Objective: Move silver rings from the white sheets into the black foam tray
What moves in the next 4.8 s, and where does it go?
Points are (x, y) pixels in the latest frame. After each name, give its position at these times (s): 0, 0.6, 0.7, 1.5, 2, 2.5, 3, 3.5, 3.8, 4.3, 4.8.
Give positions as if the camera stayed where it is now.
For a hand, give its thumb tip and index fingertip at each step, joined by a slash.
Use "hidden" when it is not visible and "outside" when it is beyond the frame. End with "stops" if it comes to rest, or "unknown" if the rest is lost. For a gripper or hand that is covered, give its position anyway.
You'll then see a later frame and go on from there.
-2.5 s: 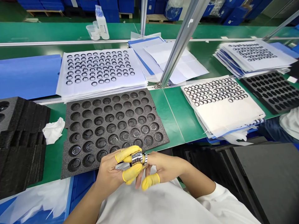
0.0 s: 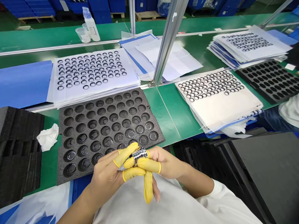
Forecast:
stack of silver rings: (141, 156) (146, 142) (150, 139) (142, 148) (140, 152) (146, 141) (150, 132) (138, 149) (135, 154) stops
left hand: (141, 169)/(141, 143) (133, 159)/(128, 138) (133, 158)/(130, 139) (132, 168)/(125, 143) (132, 162)/(132, 146) (129, 158)/(125, 142) (136, 157)/(135, 141) (129, 160)/(126, 146) (130, 163)/(130, 147) (132, 170)/(134, 147) (132, 162)/(135, 143)
right hand: (139, 160)/(138, 176) (143, 147)/(130, 152) (146, 143)/(133, 148) (139, 153)/(125, 167) (140, 156)/(124, 174) (142, 142)/(136, 155) (154, 132)/(139, 138) (135, 154)/(117, 164) (135, 159)/(114, 169) (133, 164)/(118, 174) (127, 175)/(128, 174)

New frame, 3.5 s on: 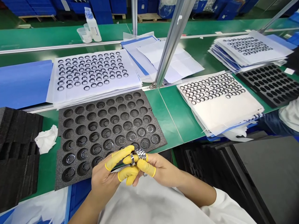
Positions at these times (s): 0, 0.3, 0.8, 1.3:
stack of silver rings: (141, 155) (139, 160) stops
left hand: (131, 167)/(129, 152) (133, 170)/(134, 153) (135, 178)/(138, 153) (136, 169)/(139, 150)
right hand: (140, 162)/(120, 171) (139, 168)/(116, 176) (137, 173)/(121, 181) (131, 185)/(131, 182)

